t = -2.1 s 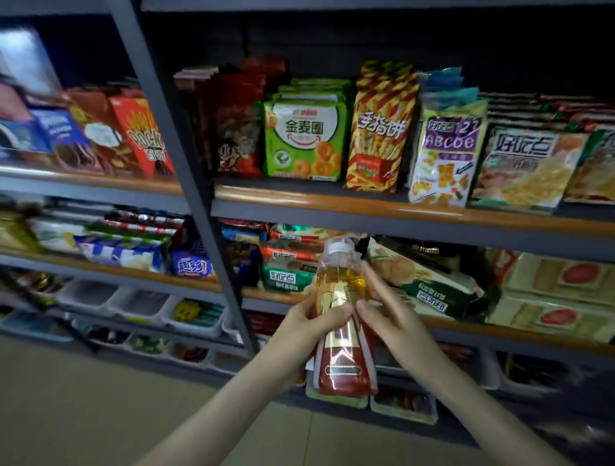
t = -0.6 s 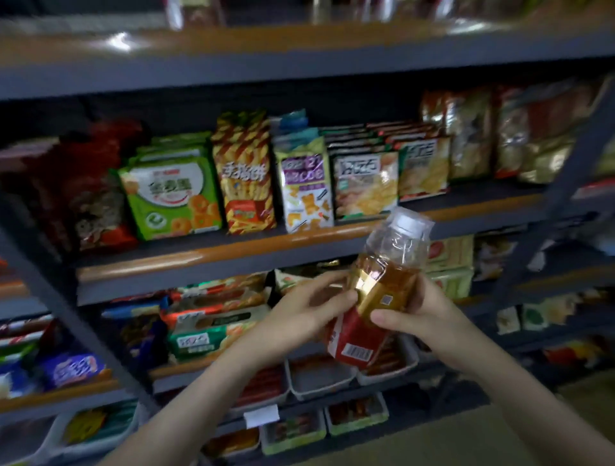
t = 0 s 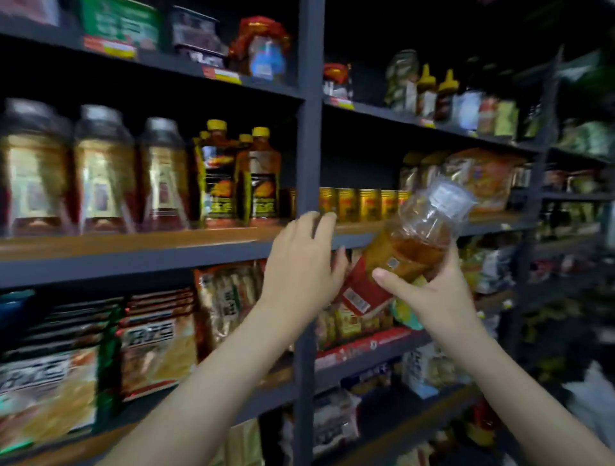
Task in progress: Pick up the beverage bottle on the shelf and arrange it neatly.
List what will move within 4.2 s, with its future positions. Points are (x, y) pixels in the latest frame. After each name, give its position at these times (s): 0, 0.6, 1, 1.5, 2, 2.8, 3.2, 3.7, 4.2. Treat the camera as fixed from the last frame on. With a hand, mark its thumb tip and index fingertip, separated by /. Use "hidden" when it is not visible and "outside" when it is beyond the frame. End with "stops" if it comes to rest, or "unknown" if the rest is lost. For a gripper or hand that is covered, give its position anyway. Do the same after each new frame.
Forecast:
gold-label energy drink bottle: (404, 250) (495, 182) (480, 185) (478, 187) (508, 186) hidden hidden hidden hidden
gold-label energy drink bottle: hidden hidden hidden hidden hidden hidden (47, 169) (47, 169) (33, 178)
left hand: (338, 248)/(325, 220) (433, 200)/(428, 175) (441, 204)/(433, 184) (439, 205)/(421, 197) (423, 208)/(415, 196) outside outside outside outside
right hand: (373, 272)/(410, 224) (471, 188)/(519, 180) (461, 195)/(482, 179) (454, 196)/(475, 179) (411, 212)/(416, 190) outside outside (5, 192)/(12, 137) (9, 179)/outside

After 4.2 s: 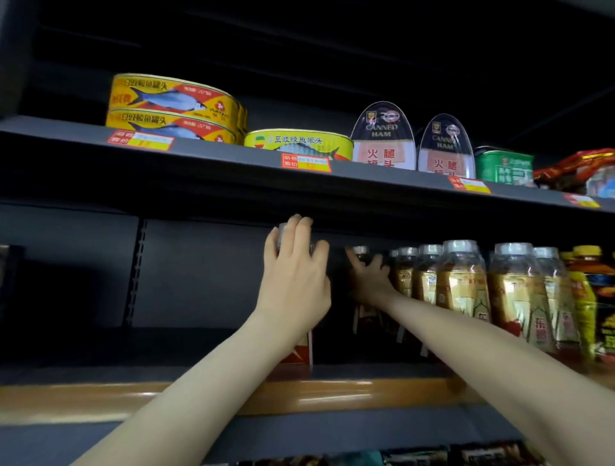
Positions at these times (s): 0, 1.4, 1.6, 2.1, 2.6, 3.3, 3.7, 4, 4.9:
gold-label energy drink bottle: (363, 288) outside outside hidden hidden hidden hidden outside (462, 287)
left hand: (312, 278)/(310, 258) outside unknown
right hand: (353, 290)/(347, 246) outside outside unknown

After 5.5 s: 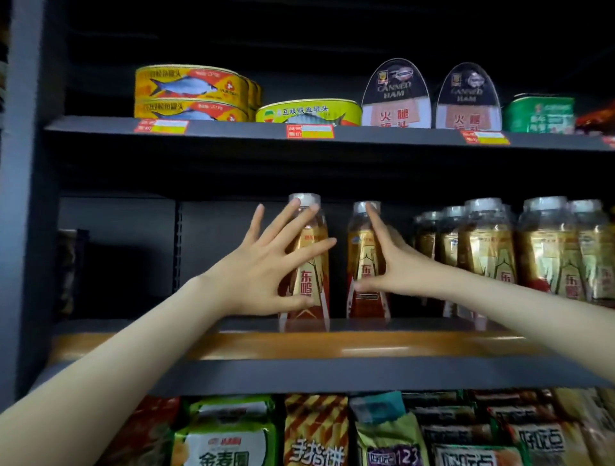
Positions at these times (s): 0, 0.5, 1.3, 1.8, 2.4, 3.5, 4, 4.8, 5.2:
gold-label energy drink bottle: (367, 262) (350, 262) (343, 256) stops
gold-label energy drink bottle: (488, 259) (488, 259) (488, 259) (474, 255) (613, 418) hidden hidden hidden hidden
left hand: (315, 294)/(331, 236) (313, 308)/(327, 235) (324, 282)/(325, 215) (332, 272)/(322, 221) outside/(532, 355) unknown
right hand: (351, 283)/(368, 201) (345, 287)/(338, 219) (413, 230)/(422, 179) (461, 262)/(474, 188) outside unknown

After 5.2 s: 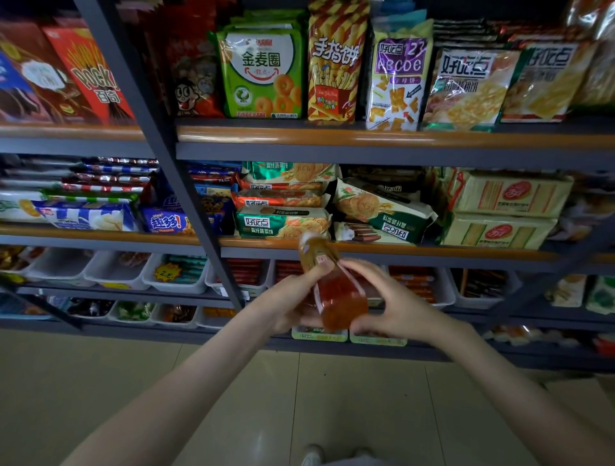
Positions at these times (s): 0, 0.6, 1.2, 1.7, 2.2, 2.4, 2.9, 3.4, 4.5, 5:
gold-label energy drink bottle: (332, 282) (361, 246) hidden outside outside outside outside stops
gold-label energy drink bottle: outside outside outside outside outside outside outside outside (533, 67) (399, 290)
left hand: (338, 265)/(333, 281) (362, 282)/(343, 227) outside outside outside outside outside outside (538, 129)/(506, 51) (422, 284)/(409, 279)
right hand: (336, 324)/(335, 259) (352, 262)/(388, 191) outside outside outside outside outside outside outside (405, 255)/(401, 228)

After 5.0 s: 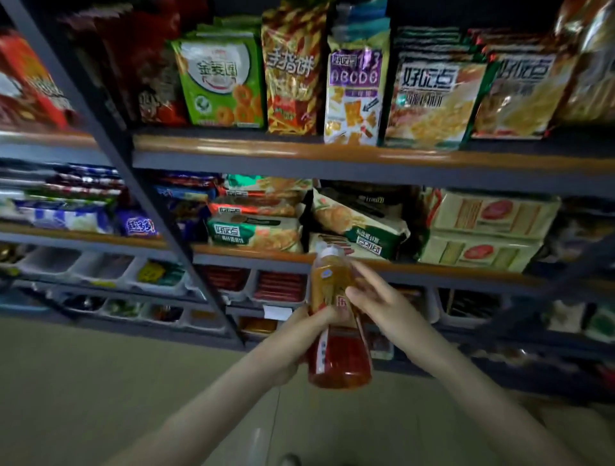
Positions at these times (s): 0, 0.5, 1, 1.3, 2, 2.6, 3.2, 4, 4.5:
gold-label energy drink bottle: (337, 319) (301, 310) (292, 295) (293, 309) (265, 236) hidden outside outside outside
left hand: (351, 318)/(350, 307) (284, 291)/(291, 308) (281, 276)/(300, 291) (290, 280)/(296, 314) (288, 241)/(277, 202) outside outside outside outside
right hand: (341, 284)/(341, 254) (281, 322)/(302, 275) (283, 287)/(288, 274) (267, 347)/(284, 269) (276, 248)/(299, 162) unknown

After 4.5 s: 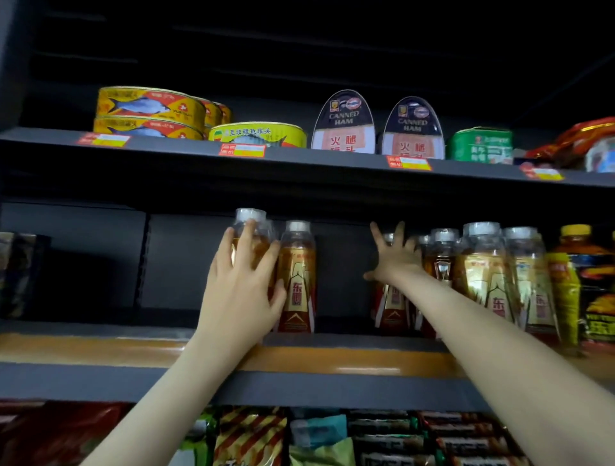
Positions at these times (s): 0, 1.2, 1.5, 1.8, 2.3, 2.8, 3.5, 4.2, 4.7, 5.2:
gold-label energy drink bottle: (392, 283) outside outside hidden hidden outside hidden (306, 380) (322, 272) (291, 277)
left hand: (281, 279)/(272, 249) outside unknown
right hand: (364, 275)/(374, 219) outside/(446, 422) outside unknown

